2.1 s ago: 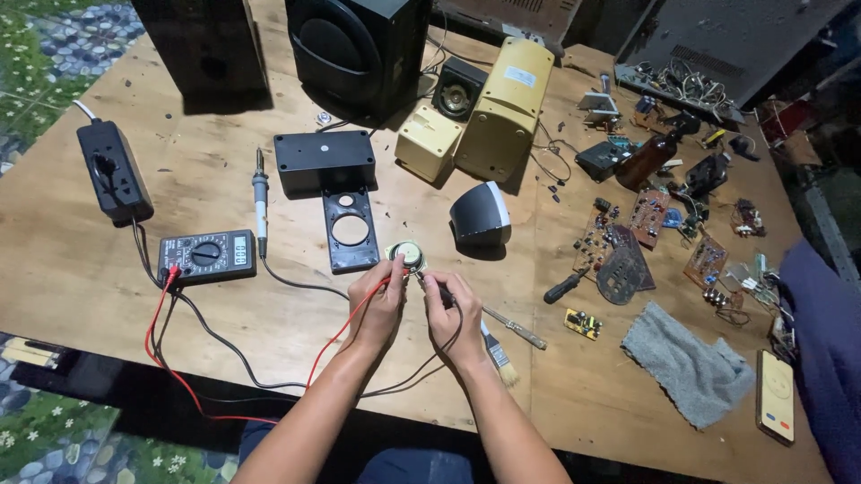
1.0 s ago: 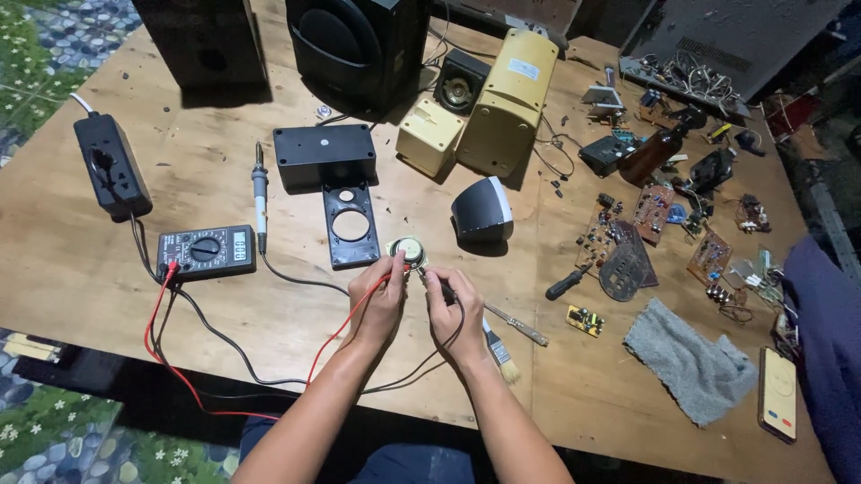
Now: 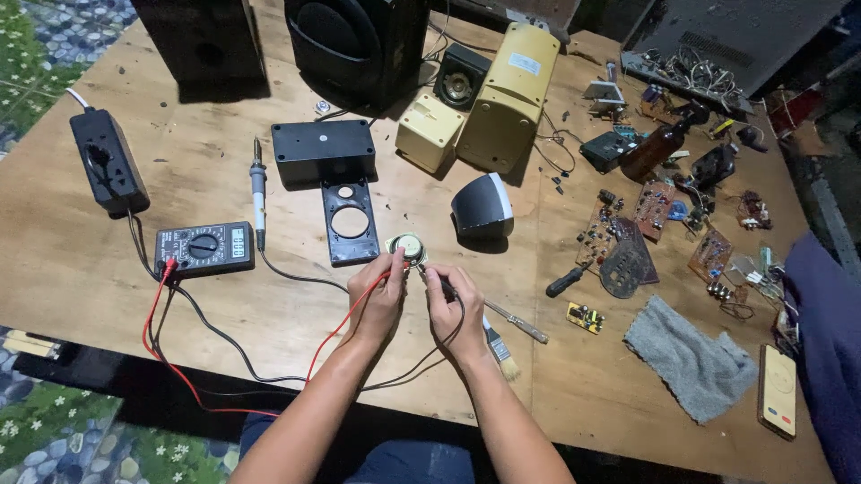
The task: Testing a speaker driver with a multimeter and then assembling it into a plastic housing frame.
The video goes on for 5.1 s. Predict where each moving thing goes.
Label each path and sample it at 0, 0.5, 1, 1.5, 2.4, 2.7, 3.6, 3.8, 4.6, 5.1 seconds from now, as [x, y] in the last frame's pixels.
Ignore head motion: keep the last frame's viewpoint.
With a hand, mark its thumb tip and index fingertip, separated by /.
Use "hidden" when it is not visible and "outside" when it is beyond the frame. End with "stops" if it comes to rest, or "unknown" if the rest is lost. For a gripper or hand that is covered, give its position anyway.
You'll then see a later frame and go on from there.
red multimeter probe: [394, 270] [394, 270] [395, 271] [395, 270] [395, 268] [395, 269] [392, 269] [392, 272] [256, 315] [223, 321]
black multimeter probe: [445, 285] [445, 286] [444, 286] [444, 286] [444, 285] [444, 285] [443, 286] [443, 289] [342, 308] [319, 331]
left hand: [399, 252]/[403, 275] [399, 253]/[403, 274] [400, 253]/[403, 275] [400, 253]/[402, 277] [401, 253]/[403, 275] [400, 252]/[403, 272] [400, 251]/[405, 274] [398, 252]/[404, 275] [247, 298]/[270, 307] [235, 320]/[231, 318]
right hand: [431, 269]/[426, 271] [431, 269]/[427, 272] [430, 268]/[425, 272] [430, 268]/[426, 272] [430, 268]/[425, 270] [430, 268]/[426, 272] [429, 269]/[424, 271] [430, 270]/[426, 272] [346, 317]/[339, 297] [333, 329]/[314, 311]

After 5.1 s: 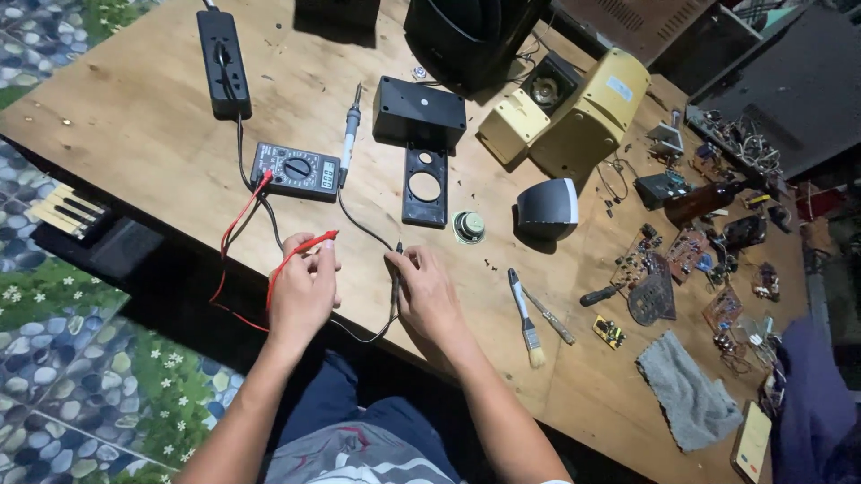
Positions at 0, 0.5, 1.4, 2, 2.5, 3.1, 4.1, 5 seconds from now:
small round speaker driver: [470, 226] [470, 226] [470, 226] [470, 226] [470, 226] [470, 226] [476, 231] [442, 269]
red multimeter probe: [315, 242] [323, 256] [322, 249] [268, 238] [257, 228] stops
black multimeter probe: [396, 276] [387, 279] [328, 267] [348, 297] stops
black plastic housing frame with two holes: [425, 186] [425, 186] [425, 186] [425, 186] [425, 186] [419, 183] [441, 272] [437, 266]
left hand: [329, 244]/[317, 242] [353, 273]/[334, 300] [347, 295]/[311, 252] [356, 253]/[299, 218] [345, 236]/[297, 184] [371, 235]/[321, 187] [473, 326]/[424, 255] [456, 327]/[415, 255]
right hand: [399, 278]/[388, 258] [393, 274]/[383, 258] [344, 248]/[334, 233] [302, 176]/[299, 166] [293, 172]/[290, 168] [398, 203]/[446, 166] [467, 250]/[485, 216] [435, 282]/[447, 256]

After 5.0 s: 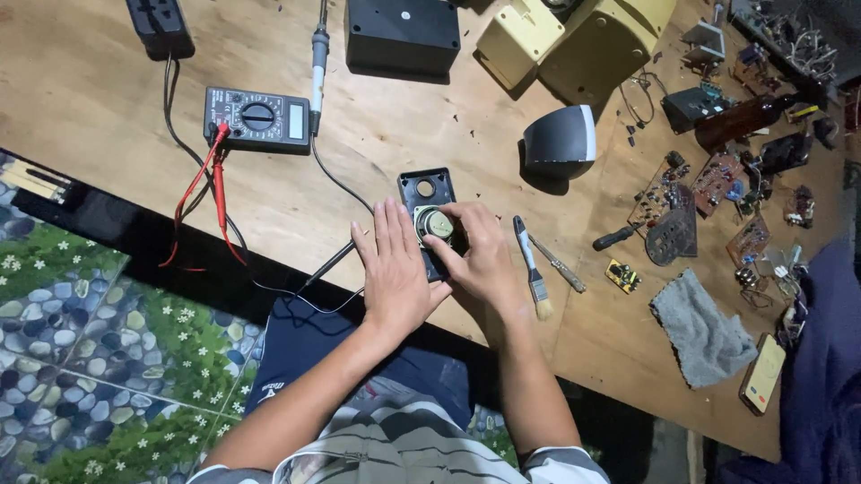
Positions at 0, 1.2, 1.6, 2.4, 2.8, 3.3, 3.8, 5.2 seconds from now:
small paintbrush: [531, 266] [531, 266] [531, 266] [527, 254] [525, 246] hidden hidden [559, 265]
slim silver screwdriver: [557, 263] [557, 263] [557, 263] [557, 263] [557, 263] [557, 263] [575, 275] [572, 273]
left hand: [454, 284]/[403, 210] [456, 282]/[406, 210] [455, 282]/[424, 212] [461, 279]/[431, 217] [439, 292]/[434, 262] [432, 310]/[436, 302] [421, 311]/[426, 306] [443, 353]/[441, 349]
right hand: [427, 240]/[439, 210] [435, 238]/[441, 206] [433, 242]/[441, 205] [498, 236]/[510, 213] [509, 251]/[518, 233] [477, 205]/[484, 189] [514, 231]/[527, 208] [501, 255]/[508, 238]

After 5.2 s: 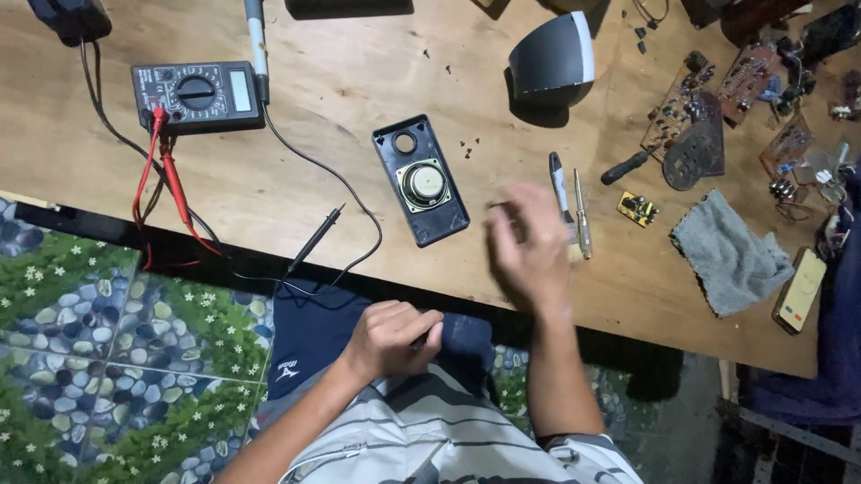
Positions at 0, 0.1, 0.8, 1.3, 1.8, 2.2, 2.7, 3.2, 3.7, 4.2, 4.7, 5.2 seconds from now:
black multimeter probe: [316, 237] [316, 237] [268, 201] [279, 216] stops
tiny black screw: hidden hidden hidden hidden hidden hidden hidden hidden hidden [474, 146] [479, 147] [458, 155]
left hand: [441, 324]/[439, 320] [439, 328]/[435, 325] [414, 321]/[384, 346] [424, 326]/[422, 327] [428, 291]/[430, 290] [428, 254]/[427, 233] [436, 225]/[410, 182] [435, 226]/[426, 184] stops
right hand: [494, 210]/[499, 191] [441, 238]/[440, 219] [263, 215]/[261, 205] [312, 243]/[304, 211] [488, 154]/[493, 137] [476, 141]/[476, 138] [479, 148]/[477, 144] [489, 149]/[489, 142] [472, 147]/[470, 140] [476, 146]/[478, 144] [483, 147]/[482, 150] [458, 163]/[461, 154]

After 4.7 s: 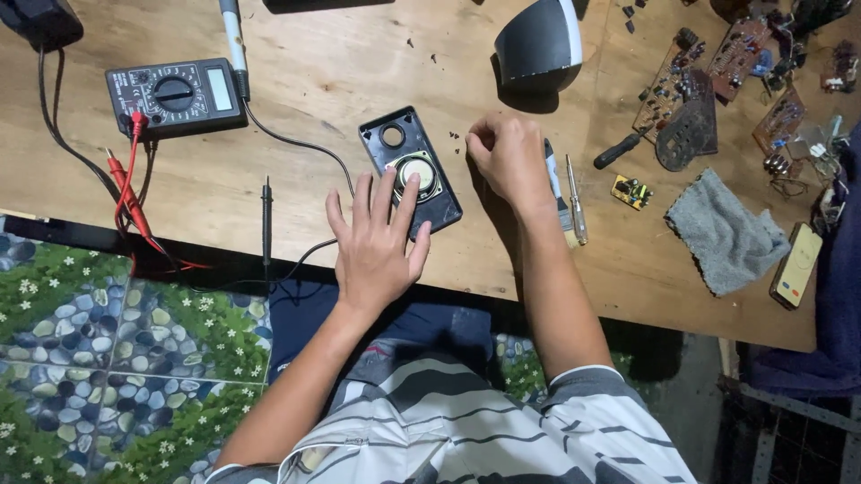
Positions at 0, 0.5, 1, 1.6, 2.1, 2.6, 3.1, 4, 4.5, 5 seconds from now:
small round speaker driver: [416, 176] [416, 176] [416, 176] [416, 176] [416, 176] [416, 176] [416, 176] [415, 192] [420, 191] [493, 195]
tiny black screw: [468, 137] [447, 146] [422, 153] [422, 150] [421, 147] hidden hidden hidden hidden hidden
left hand: [426, 221]/[418, 176] [425, 222]/[417, 176] [425, 223]/[417, 177] [425, 222]/[417, 177] [425, 223]/[416, 178] [424, 223]/[416, 176] [425, 225]/[401, 173] [432, 225]/[399, 183] [430, 229]/[392, 178] [436, 227]/[390, 177]
right hand: [472, 138]/[471, 140] [446, 154]/[450, 146] [427, 159]/[422, 152] [427, 154]/[427, 146] [429, 154]/[429, 149] [434, 143]/[441, 143] [428, 137]/[430, 134] [427, 212]/[426, 178] [415, 209]/[425, 177] [489, 205]/[506, 179]

